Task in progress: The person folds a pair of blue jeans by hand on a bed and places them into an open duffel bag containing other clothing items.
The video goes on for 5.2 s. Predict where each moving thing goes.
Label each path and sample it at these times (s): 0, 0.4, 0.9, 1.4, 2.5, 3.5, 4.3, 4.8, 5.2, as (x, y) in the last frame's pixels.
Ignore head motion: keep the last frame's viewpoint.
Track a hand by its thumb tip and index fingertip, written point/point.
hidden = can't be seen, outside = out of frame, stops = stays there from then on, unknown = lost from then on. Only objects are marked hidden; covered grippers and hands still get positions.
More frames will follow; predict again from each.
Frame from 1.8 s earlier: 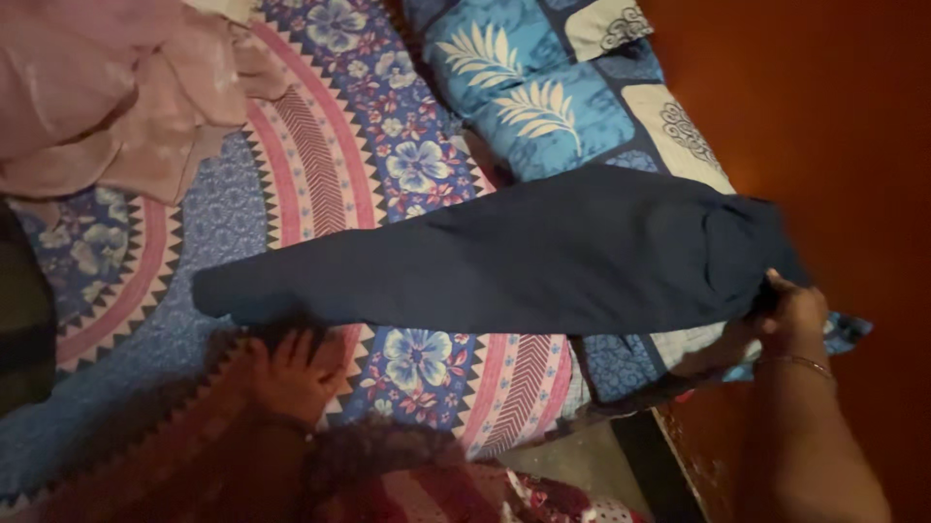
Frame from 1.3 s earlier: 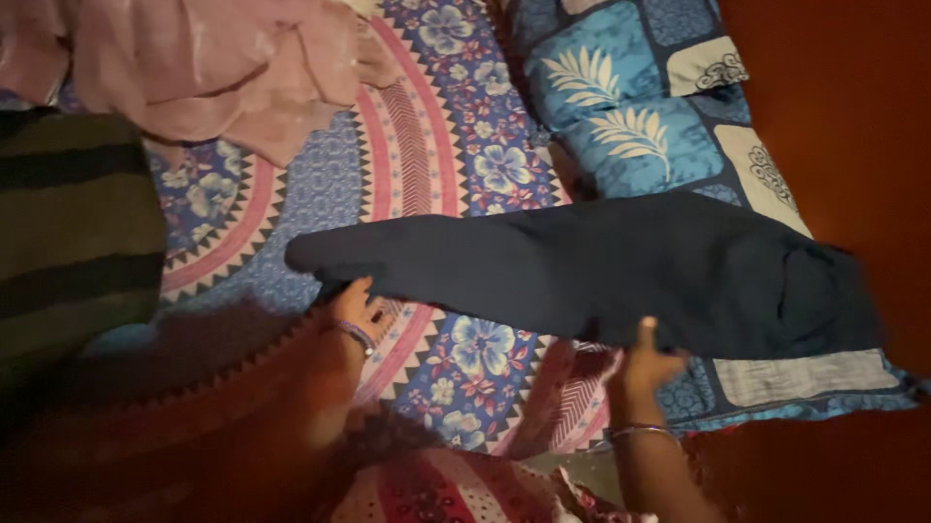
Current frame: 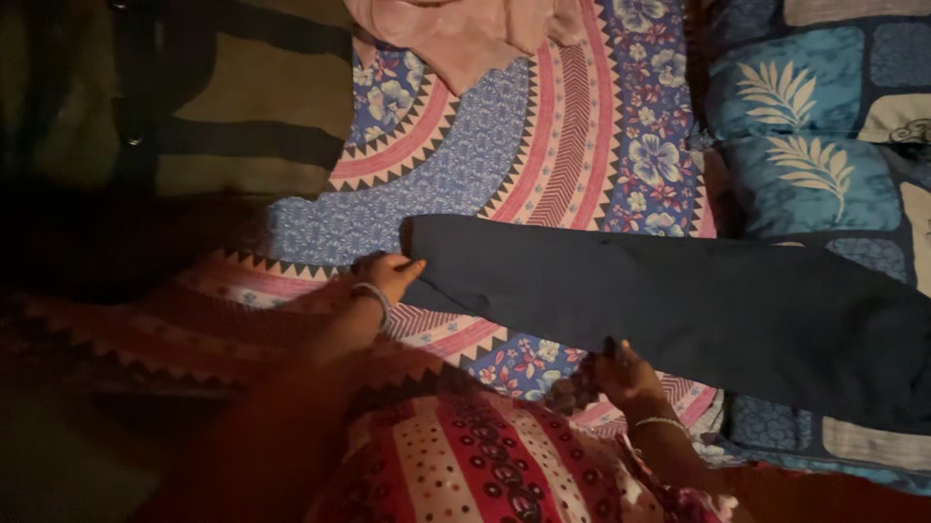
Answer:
dark blue jeans: (684, 305) (695, 308) (690, 313) (690, 328) (680, 323) (689, 316) (673, 310) stops
left hand: (424, 266)/(408, 267) (454, 271)/(438, 239) (462, 233)/(454, 212) (486, 272)/(493, 241) (479, 279)/(478, 267) (479, 202)/(471, 213) (434, 208)/(430, 202) (466, 264)/(450, 232) (495, 307)/(502, 267)
right hand: (619, 335)/(603, 334) (562, 324)/(554, 329) (542, 299)/(524, 311) (501, 271)/(510, 262) (518, 238)/(523, 241) (518, 243)/(525, 257) (433, 275)/(444, 250) (468, 260)/(464, 267) (523, 250)/(512, 266)

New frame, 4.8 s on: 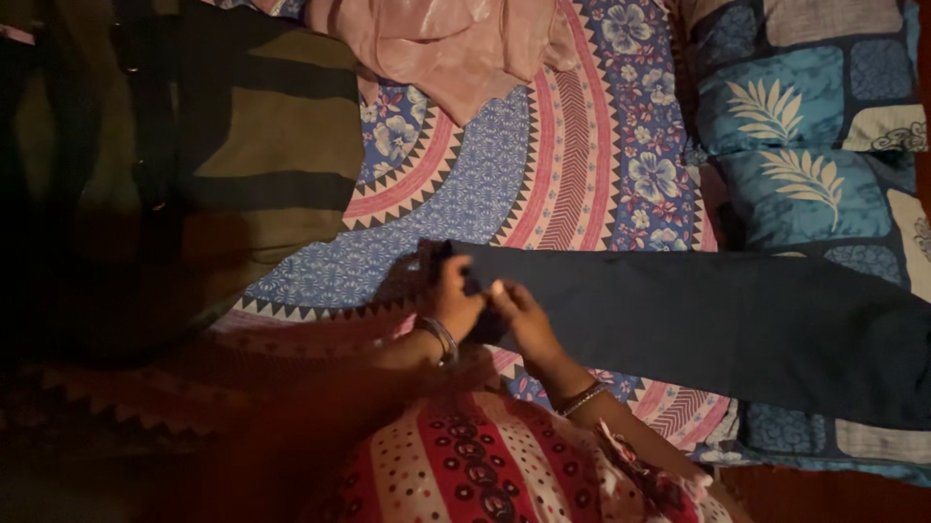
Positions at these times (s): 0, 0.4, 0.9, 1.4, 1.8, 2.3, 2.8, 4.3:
dark blue jeans: (695, 323) (708, 330) (713, 330) (697, 318) (678, 306) (688, 315) (679, 313) (582, 292)
left hand: (488, 291)/(467, 261) (529, 336)/(533, 296) (513, 283)/(480, 264) (486, 300)/(482, 268) (430, 297)/(401, 274) (461, 315)/(435, 299) (424, 295)/(411, 250) (337, 259)/(334, 251)
right hand: (493, 291)/(487, 296) (547, 275)/(537, 291) (540, 275)/(531, 294) (515, 277)/(515, 273) (607, 270)/(596, 267) (609, 273)/(599, 274) (488, 278)/(494, 264) (472, 350)/(484, 304)

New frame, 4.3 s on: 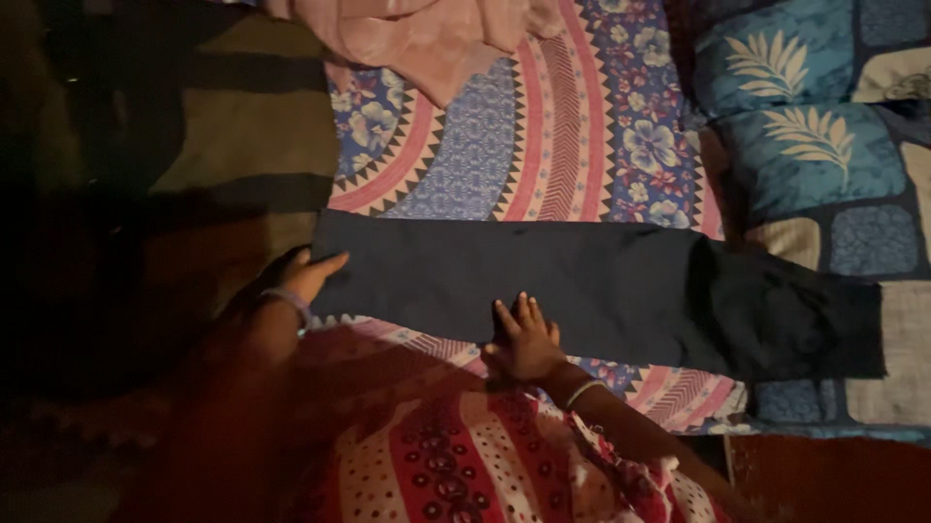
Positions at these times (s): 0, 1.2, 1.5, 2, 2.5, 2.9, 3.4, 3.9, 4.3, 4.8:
dark blue jeans: (604, 293) (666, 305) (667, 310) (661, 321) (645, 311) (629, 310) (580, 311) (587, 322) (619, 322) (602, 327)
left hand: (343, 262)/(340, 250) (530, 293)/(533, 247) (540, 334)/(549, 309) (483, 329)/(475, 285) (450, 277)/(418, 272) (442, 268)/(424, 262) (400, 291)/(368, 266) (423, 288)/(425, 262) (586, 354)/(571, 292) (508, 368)/(511, 325)
right hand: (487, 355)/(499, 306) (584, 252)/(528, 265) (565, 284)/(547, 281) (559, 310)/(577, 292) (509, 316)/(527, 283) (497, 324)/(512, 292) (462, 342)/(470, 303) (494, 308)/(489, 299) (636, 317)/(591, 327) (571, 327)/(590, 325)

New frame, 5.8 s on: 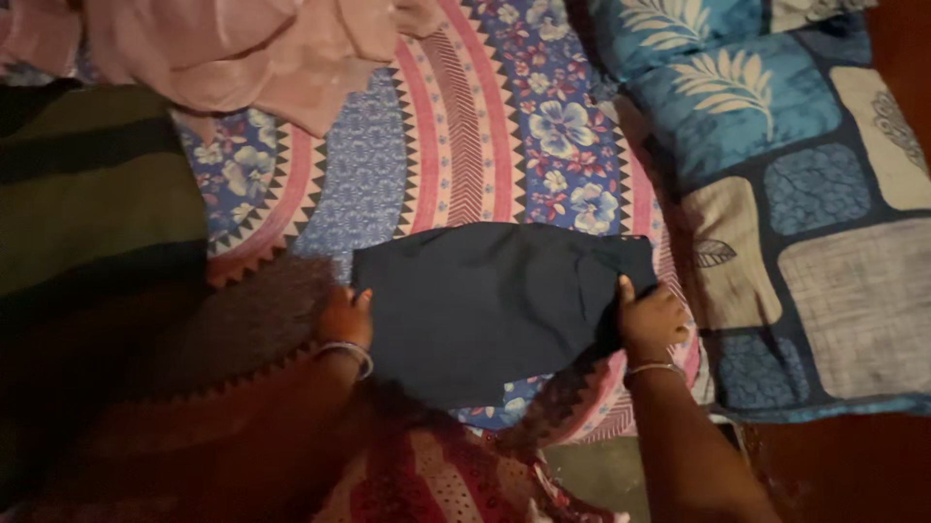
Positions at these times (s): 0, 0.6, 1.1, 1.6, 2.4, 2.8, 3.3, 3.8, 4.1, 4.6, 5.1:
dark blue jeans: (498, 308) (494, 313) (509, 316) (512, 304) (508, 316) (508, 326) (486, 342) (541, 316) (541, 316) (535, 321) (538, 337)
left hand: (371, 288)/(352, 291) (426, 313)/(413, 269) (433, 320)/(405, 268) (441, 341)/(416, 284) (417, 344)/(375, 297) (412, 330)/(408, 316) (397, 345)/(403, 314) (625, 372)/(618, 325) (549, 391)/(546, 333) (545, 416)/(538, 358) (508, 447)/(502, 390)
right hand: (621, 279)/(663, 282) (540, 292)/(562, 283) (494, 287)/(506, 291) (448, 311)/(459, 271) (512, 334)/(526, 300) (490, 342)/(511, 306) (463, 338)/(452, 321) (602, 303)/(590, 307) (611, 308)/(626, 299) (520, 332)/(535, 290) (547, 334)/(567, 294)

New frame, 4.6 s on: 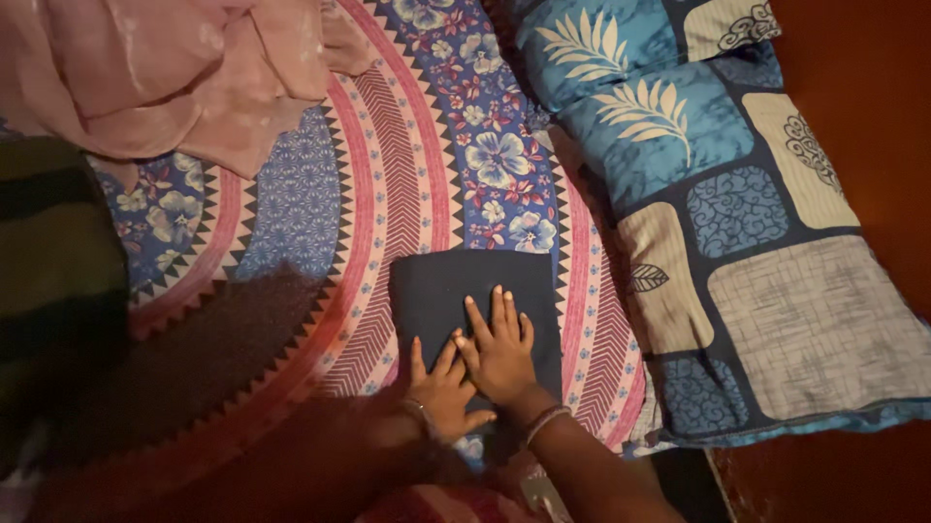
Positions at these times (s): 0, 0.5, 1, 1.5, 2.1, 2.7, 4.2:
dark blue jeans: (477, 327) (480, 341) (494, 336) (487, 341) (484, 343) (466, 377) outside
left hand: (492, 418)/(485, 363) (454, 450)/(447, 396) (458, 420)/(462, 409) (449, 430)/(445, 412) (438, 344)/(436, 339) (415, 373)/(430, 365) outside
right hand: (462, 338)/(474, 297) (489, 339)/(505, 299) (503, 455)/(477, 404) (516, 440)/(508, 413) (541, 331)/(548, 337) (515, 371)/(503, 379) outside

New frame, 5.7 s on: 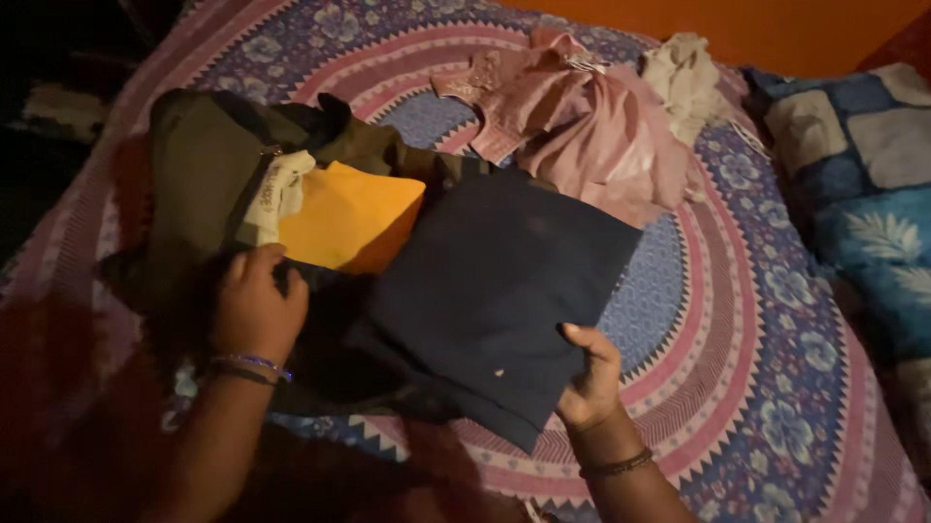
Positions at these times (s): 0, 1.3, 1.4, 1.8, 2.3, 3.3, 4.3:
dark blue jeans: (498, 298) (334, 198) (319, 191) (299, 208) (286, 197) (301, 218) (299, 215)
olive green duffel bag: (298, 261) (352, 274) (352, 274) (351, 274) (346, 276) (346, 256) (338, 256)
left hand: (297, 272)/(285, 249) (215, 226)/(219, 209) (198, 204)/(202, 193) (214, 200)/(199, 186) (209, 185)/(206, 174) (241, 152)/(232, 128) (200, 234)/(179, 235)
right hand: (569, 326)/(537, 305) (399, 221)/(374, 205) (387, 217)/(361, 203) (359, 231)/(355, 232) (253, 171)/(278, 121) (238, 226)/(256, 187) (216, 267)/(204, 225)

